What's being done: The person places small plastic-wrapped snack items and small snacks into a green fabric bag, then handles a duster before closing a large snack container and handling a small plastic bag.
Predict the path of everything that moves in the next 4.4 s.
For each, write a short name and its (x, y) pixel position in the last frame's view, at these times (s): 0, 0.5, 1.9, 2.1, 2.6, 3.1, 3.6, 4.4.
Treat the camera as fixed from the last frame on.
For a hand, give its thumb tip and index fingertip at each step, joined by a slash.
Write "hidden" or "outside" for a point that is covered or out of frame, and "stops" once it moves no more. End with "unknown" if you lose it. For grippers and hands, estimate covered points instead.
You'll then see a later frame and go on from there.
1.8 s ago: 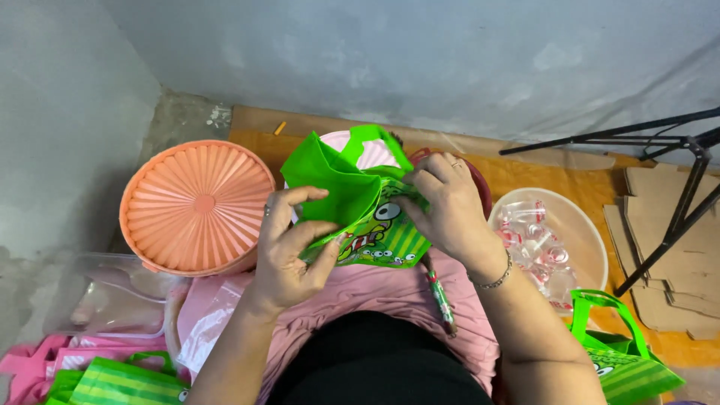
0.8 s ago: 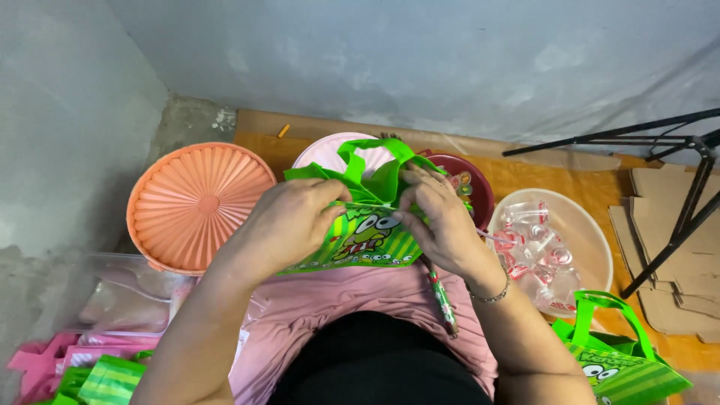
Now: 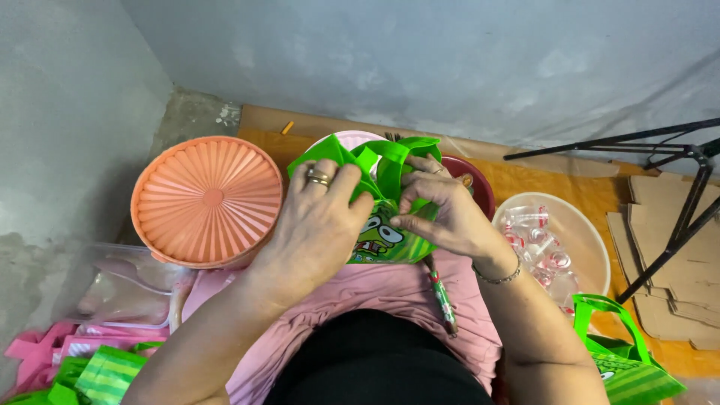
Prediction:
green Keroppi fabric bag: (377, 205) (370, 197) (365, 193) (367, 189) (358, 207) (355, 211) (366, 195) (376, 192)
left hand: (364, 216)/(364, 202) (376, 217)/(364, 229) (371, 237)/(357, 223) (360, 234)/(320, 198) (271, 189)/(272, 186) (274, 188)/(278, 179) (289, 291)/(255, 190) (347, 251)/(336, 244)
right hand: (391, 219)/(401, 212) (392, 209)/(381, 175) (395, 250)/(389, 215) (413, 231)/(428, 240) (426, 239)/(415, 215) (389, 243)/(402, 225) (467, 204)/(452, 166) (417, 291)/(424, 286)

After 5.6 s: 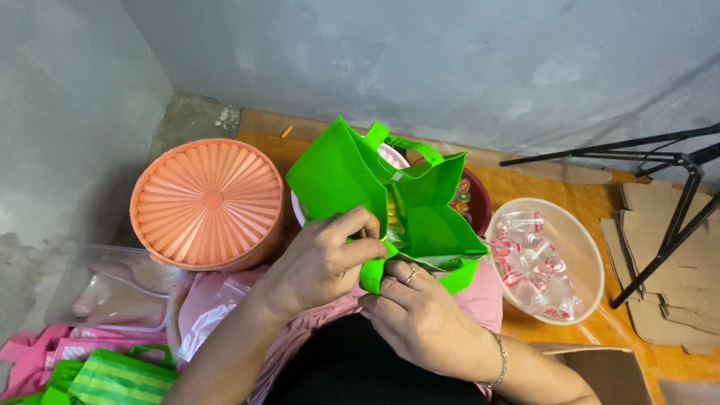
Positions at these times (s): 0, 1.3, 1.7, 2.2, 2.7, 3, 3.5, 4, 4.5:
green Keroppi fabric bag: (382, 205) (363, 223) (372, 218) (379, 210) (376, 211) (371, 209) (364, 208) (360, 210) (357, 212)
left hand: (361, 243)/(380, 252) (356, 210)/(325, 168) (342, 206)/(327, 202) (343, 223)/(338, 220) (341, 238)/(333, 235) (344, 245)/(334, 240) (334, 244)/(321, 240) (331, 238)/(321, 228) (331, 229)/(329, 226)
right hand: (362, 309)/(363, 300) (370, 206)/(390, 203) (400, 190)/(402, 170) (409, 245)/(414, 233) (401, 233)/(407, 232) (401, 219)/(408, 222) (389, 216)/(400, 218) (386, 213)/(395, 216) (386, 215)/(389, 216)

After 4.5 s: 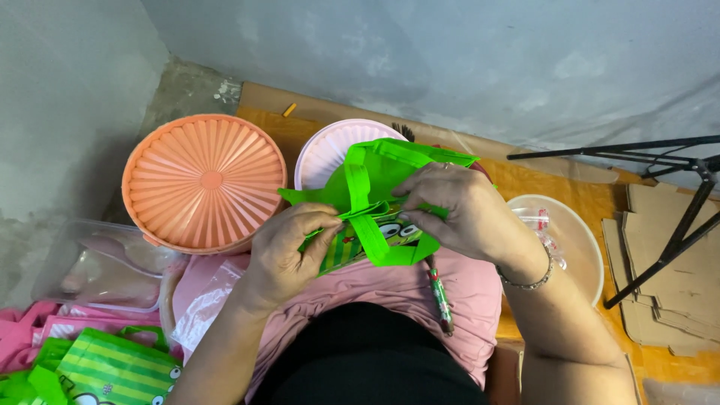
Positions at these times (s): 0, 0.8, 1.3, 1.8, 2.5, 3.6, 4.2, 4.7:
green Keroppi fabric bag: (371, 207) (371, 208) (374, 210) (380, 198) (387, 210) (380, 183) (376, 196) (375, 211)
left hand: (342, 223)/(341, 220) (340, 217)/(336, 214) (342, 213)/(333, 201) (338, 158)/(328, 154) (336, 194)/(323, 187) (304, 146)/(286, 143) (340, 194)/(332, 140) (395, 100)/(390, 33)
right hand: (402, 212)/(405, 213) (400, 203)/(404, 206) (401, 202)/(399, 197) (398, 148)/(402, 144) (461, 193)/(475, 151) (447, 142)/(451, 135) (439, 156)/(443, 143) (447, 193)/(449, 171)

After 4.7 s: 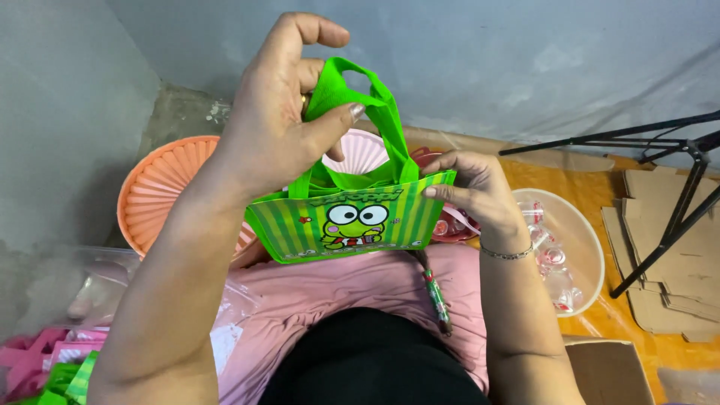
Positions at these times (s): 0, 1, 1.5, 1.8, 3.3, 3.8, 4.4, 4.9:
green Keroppi fabric bag: (351, 216) (353, 198) (361, 174) (353, 178) (339, 164) (328, 169) (359, 163) (360, 181)
dark feather duster: (421, 256) (421, 256) (421, 256) (421, 256) (303, 184) (407, 157) (450, 165) (435, 160)
left hand: (351, 109)/(337, 47) (310, 182)/(302, 167) (312, 167)/(309, 170) (316, 167)/(307, 162) (265, 202)/(277, 193) (285, 196)/(293, 183) (314, 134)/(326, 142) (311, 152)/(325, 146)
right hand: (425, 193)/(426, 172) (407, 157)/(414, 132) (410, 123)/(418, 117) (457, 150)/(453, 149) (397, 274)/(386, 245) (424, 256)/(422, 222) (461, 239)/(459, 217) (453, 250)/(453, 222)

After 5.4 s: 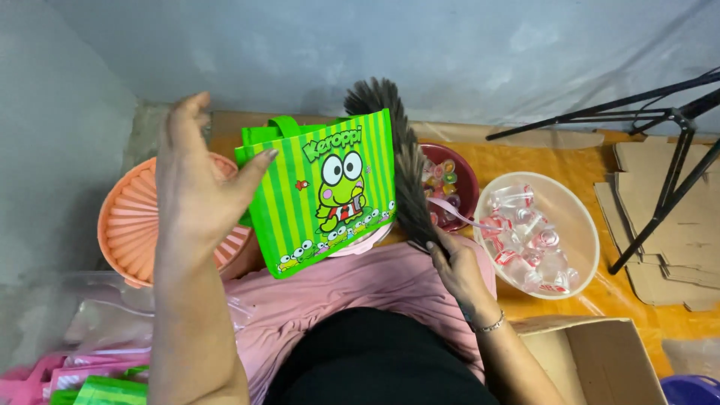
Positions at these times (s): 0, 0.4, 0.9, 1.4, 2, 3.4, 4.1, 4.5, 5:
green Keroppi fabric bag: (324, 191) (331, 198) (330, 202) (332, 213) (369, 171) (302, 199) (330, 173) (304, 183) (339, 171)
dark feather duster: (408, 186) (420, 176) (444, 169) (432, 177) (450, 171) (354, 141) (258, 154) (325, 135) (309, 135)
left hand: (273, 152)/(224, 103) (377, 140)/(336, 134) (349, 158)/(352, 147) (354, 171)/(341, 167) (326, 135)/(345, 141) (304, 262)/(294, 214) (315, 249)/(302, 234) (320, 245)/(307, 235) (323, 268)/(319, 238)
right hand: (431, 244)/(432, 219) (440, 247)/(442, 226) (443, 272)/(443, 247) (447, 251)/(445, 232) (464, 258)/(462, 236) (369, 247)/(372, 239) (331, 258)/(337, 253) (330, 247)/(334, 248) (308, 246)/(314, 245)

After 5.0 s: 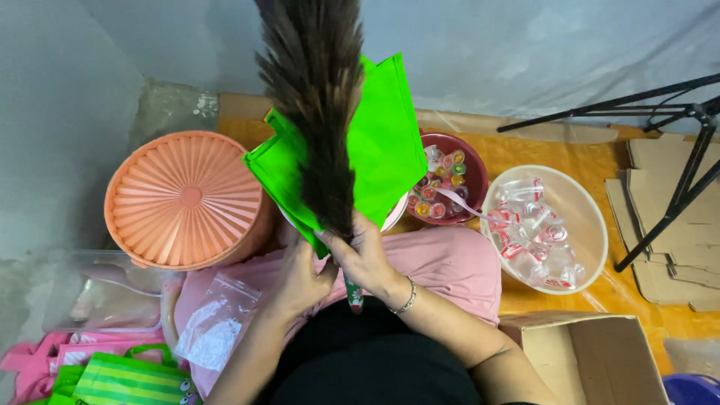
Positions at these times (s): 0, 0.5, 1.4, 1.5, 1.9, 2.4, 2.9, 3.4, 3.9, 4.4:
green Keroppi fabric bag: (349, 158) (348, 159) (337, 160) (326, 168) (335, 165) (327, 165) (327, 167) (322, 173) (320, 173) (328, 163)
dark feather duster: (321, 118) (290, 142) (316, 179) (373, 144) (341, 153) (436, 131) (426, 153) (399, 141) (355, 155) (327, 178)
left hand: (330, 255)/(327, 225) (328, 235)/(318, 222) (285, 185)/(298, 181) (281, 183)/(296, 190) (301, 188)/(302, 179) (289, 180)/(301, 183) (292, 184)/(300, 189) (282, 185)/(288, 189) (283, 173)/(283, 174) (274, 173)/(280, 153)
right hand: (316, 233)/(322, 231) (355, 247)/(351, 234) (413, 248)/(400, 226) (429, 230)/(423, 208) (412, 259)/(405, 233) (451, 224)/(453, 203) (443, 219)/(444, 200) (431, 220)/(431, 200) (424, 233)/(420, 210) (407, 254)/(402, 232)

